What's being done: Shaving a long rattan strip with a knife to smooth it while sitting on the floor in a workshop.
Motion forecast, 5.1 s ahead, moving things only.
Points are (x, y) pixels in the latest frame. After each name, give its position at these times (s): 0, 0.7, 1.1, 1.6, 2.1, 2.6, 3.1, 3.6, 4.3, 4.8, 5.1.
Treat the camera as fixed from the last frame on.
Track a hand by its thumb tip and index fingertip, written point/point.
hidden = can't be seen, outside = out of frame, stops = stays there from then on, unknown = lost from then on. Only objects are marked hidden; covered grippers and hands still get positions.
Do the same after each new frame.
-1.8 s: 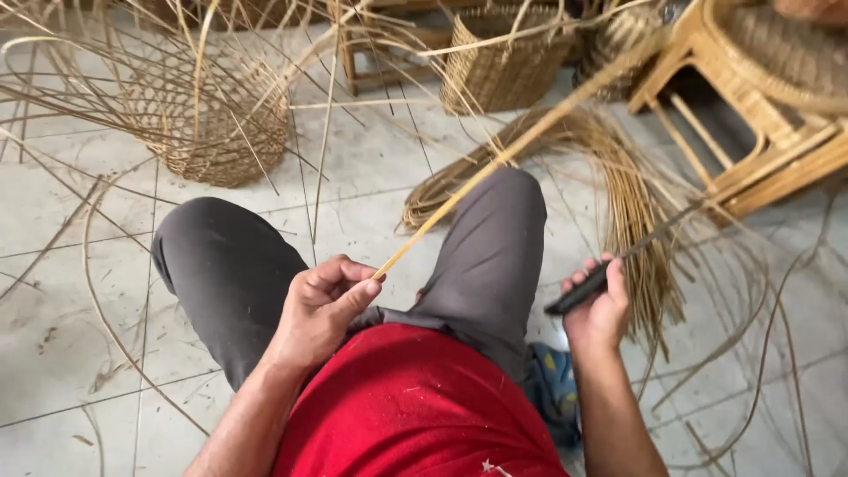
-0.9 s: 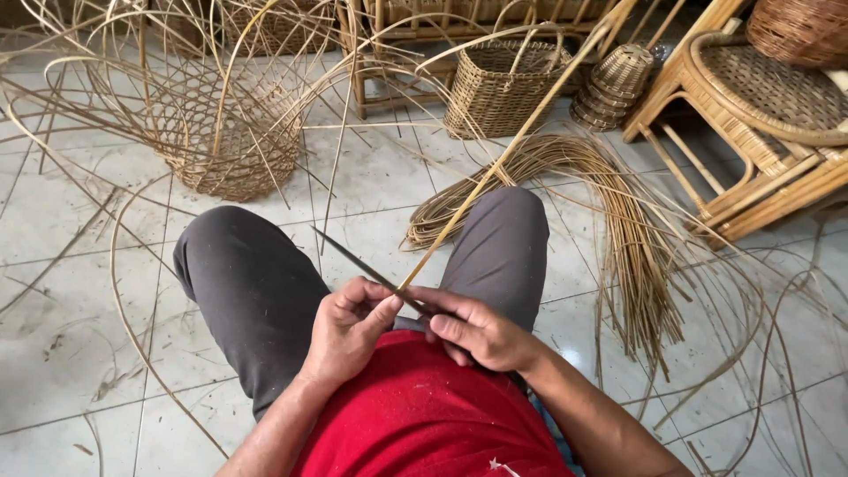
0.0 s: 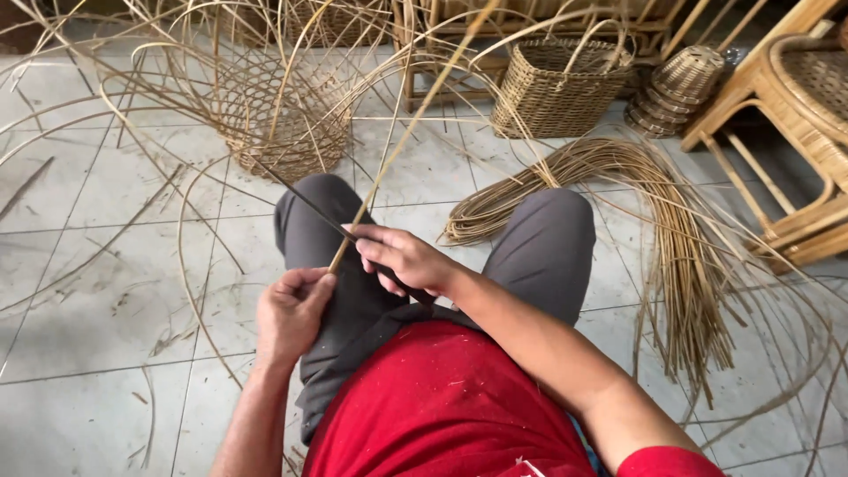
long rattan strip: (411, 129) (393, 132) (359, 118) (373, 120) (414, 70) (398, 85) (374, 91) (383, 89) (384, 92) (393, 94) (390, 96)
black-handled knife: (351, 238) (305, 285) (338, 249) (357, 243) (365, 214) (355, 223) (336, 270) (347, 235) (344, 259) (361, 207) (365, 238)
left hand: (331, 281)/(328, 279) (314, 288)/(314, 285) (299, 268)/(300, 264) (298, 274)/(299, 269) (300, 272)/(307, 270) (297, 277)/(304, 275) (299, 277)/(299, 273) (299, 278)/(300, 274) (300, 278)/(300, 275) (306, 282)/(305, 274) (307, 282)/(305, 274)
right hand: (365, 241)/(353, 233) (346, 298)/(340, 285) (358, 258)/(365, 267) (375, 243)/(375, 256) (391, 229)/(392, 234) (389, 244)/(385, 243) (354, 270)/(361, 280) (361, 238)/(369, 260) (363, 261)/(363, 274) (386, 212)/(385, 232) (376, 235)/(376, 251)

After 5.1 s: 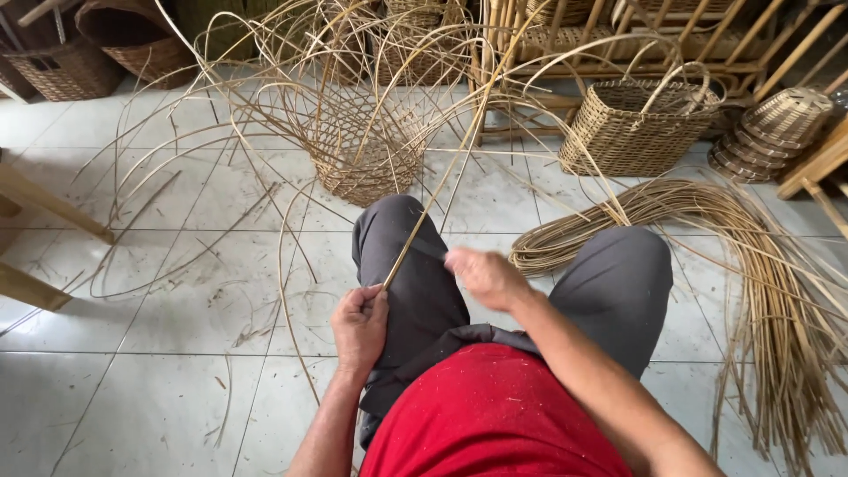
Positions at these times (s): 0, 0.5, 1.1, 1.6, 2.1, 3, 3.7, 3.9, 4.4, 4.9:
long rattan strip: (473, 130) (481, 130) (472, 131) (500, 163) (454, 184) (534, 153) (503, 152) (441, 139) (465, 147) (529, 168)
black-handled knife: (440, 260) (454, 241) (424, 274) (445, 247) (426, 253) (478, 209) (412, 257) (394, 272) (408, 280) (465, 285)
left hand: (384, 297)/(382, 289) (378, 294)/(380, 289) (379, 296)/(378, 292) (372, 340)/(373, 339) (398, 312)/(405, 309) (441, 314)/(439, 305) (380, 281)/(384, 291) (380, 281)/(385, 293) (398, 293)/(407, 296) (407, 317)/(419, 317)
right hand: (451, 258)/(449, 273) (470, 249)/(463, 258) (442, 281)/(439, 293) (473, 259)/(469, 267) (449, 269)/(442, 259) (465, 253)/(459, 243) (439, 281)/(432, 255) (428, 293)/(414, 268) (433, 299)/(420, 274) (456, 293)/(440, 286)

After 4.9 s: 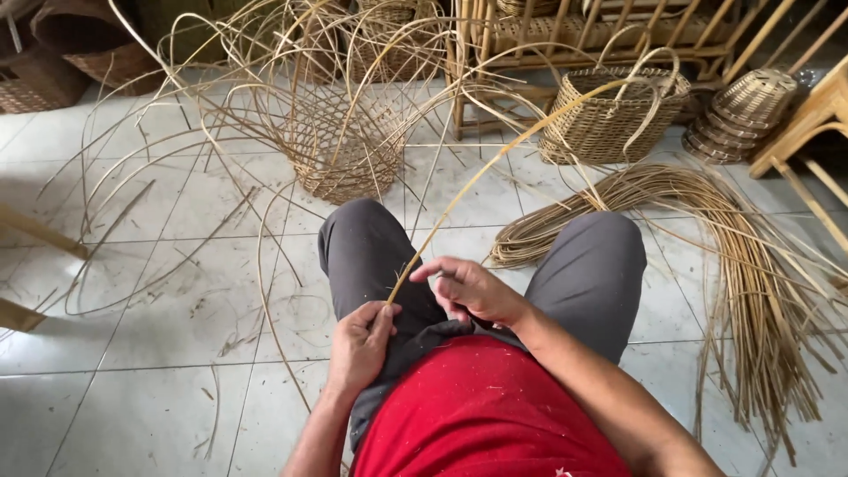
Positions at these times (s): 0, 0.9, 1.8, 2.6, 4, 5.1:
long rattan strip: (501, 155) (496, 150) (522, 178) (538, 166) (566, 190) (554, 161)
black-handled knife: (444, 276) (428, 259) (441, 280) (447, 286) (557, 281) (466, 293)
left hand: (389, 311)/(401, 311) (379, 304)/(388, 304) (424, 319)/(434, 319) (451, 299)/(453, 322) (444, 304)/(454, 298) (459, 312)/(465, 308)
right hand: (435, 284)/(420, 278) (424, 273)/(423, 250) (454, 296)/(433, 274) (469, 315)/(461, 274) (579, 259)/(542, 295) (490, 306)/(464, 283)

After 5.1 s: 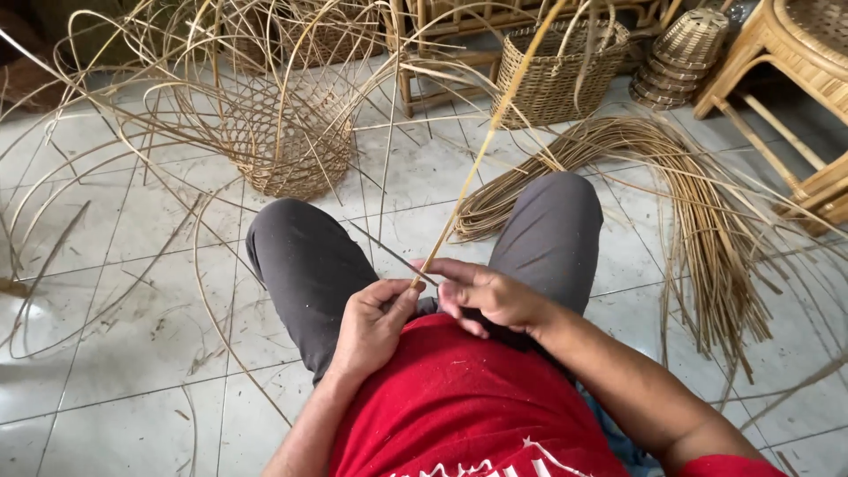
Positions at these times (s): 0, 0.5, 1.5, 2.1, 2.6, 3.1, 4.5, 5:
long rattan strip: (493, 130) (538, 163) (549, 159) (558, 160) (548, 153) (523, 144) (519, 145) (554, 180)
black-handled knife: (421, 274) (476, 207) (522, 196) (533, 202) (515, 200) (436, 271) (497, 260) (443, 276)
left hand: (417, 295)/(424, 290) (415, 296)/(422, 289) (412, 302)/(429, 304) (447, 291)/(467, 306) (439, 284)/(449, 292) (431, 279)/(437, 289) (431, 297)/(443, 300) (428, 293)/(436, 295)
right hand: (446, 285)/(419, 265) (485, 212)/(458, 199) (539, 208)/(500, 185) (548, 210)/(508, 189) (522, 207)/(495, 179) (452, 284)/(432, 261) (489, 239)/(466, 208) (460, 289)/(434, 257)

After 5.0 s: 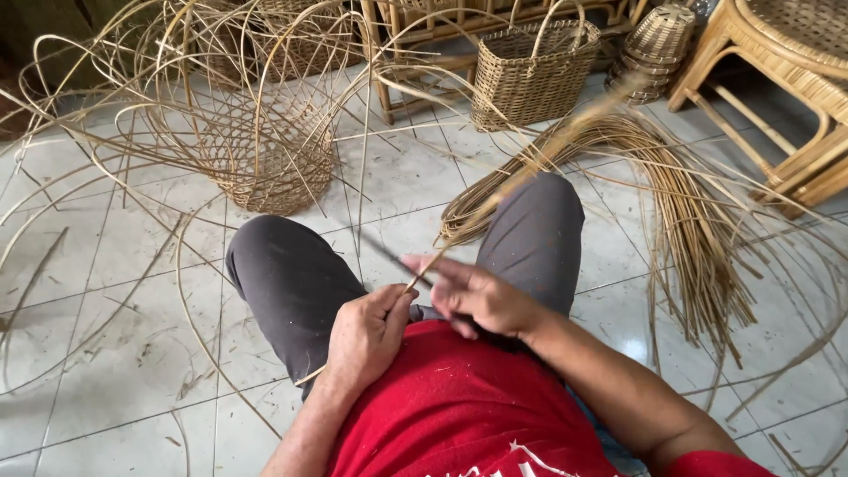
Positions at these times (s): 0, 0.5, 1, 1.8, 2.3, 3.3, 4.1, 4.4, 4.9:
long rattan strip: (523, 175) (507, 175) (517, 178) (518, 190) (504, 182) (527, 164) (521, 138) (477, 132) (496, 146)
black-handled knife: (421, 278) (530, 174) (531, 169) (508, 258) (510, 195) (579, 99) (549, 66) (495, 165) (488, 267)
left hand: (407, 297)/(416, 299) (386, 331)/(401, 330) (409, 312)/(430, 310) (435, 283)/(445, 284) (433, 285)/(441, 288) (390, 329)/(401, 325) (404, 308)/(408, 323) (400, 300)/(416, 311) (407, 305)/(412, 304)
right hand: (439, 290)/(411, 260) (544, 196)/(510, 183) (488, 210)/(480, 187) (508, 244)/(478, 250) (523, 203)/(488, 190) (543, 105)/(535, 87) (518, 71)/(503, 67) (502, 150)/(445, 155) (474, 246)/(437, 211)

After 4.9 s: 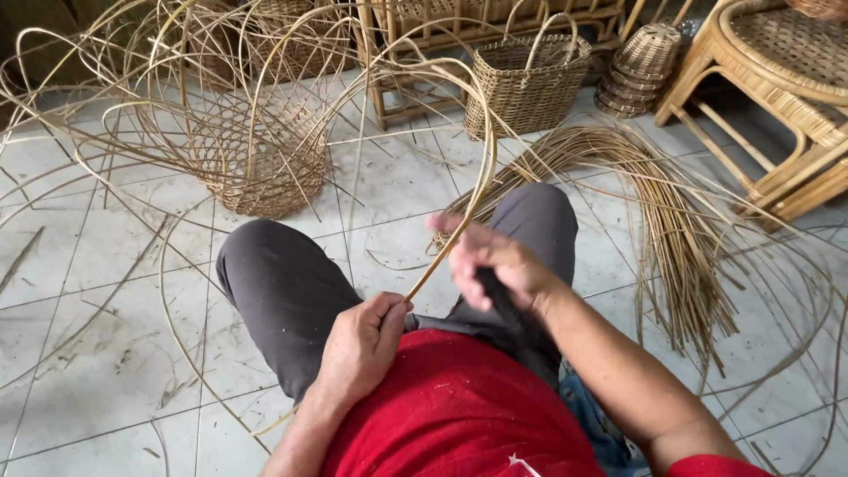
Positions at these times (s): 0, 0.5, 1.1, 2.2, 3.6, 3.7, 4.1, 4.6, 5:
long rattan strip: (492, 156) (495, 160) (471, 154) (458, 152) (425, 163) (428, 162) (416, 166) (422, 175) (422, 178)
black-handled knife: (484, 276) (448, 329) (479, 273) (479, 252) (447, 256) (448, 241) (451, 272) (452, 305) (459, 271)
left hand: (402, 313)/(407, 312) (406, 316)/(410, 317) (393, 311)/(418, 309) (376, 322)/(392, 313) (373, 319)/(392, 332) (373, 320)/(393, 335) (370, 324)/(386, 341) (385, 333)/(395, 334) (389, 331)/(389, 332)
right hand: (470, 254)/(433, 220) (434, 313)/(397, 285) (463, 245)/(432, 212) (468, 227)/(430, 198) (455, 265)/(420, 250) (462, 252)/(423, 247) (448, 261)/(406, 255) (429, 297)/(413, 307) (445, 268)/(469, 296)

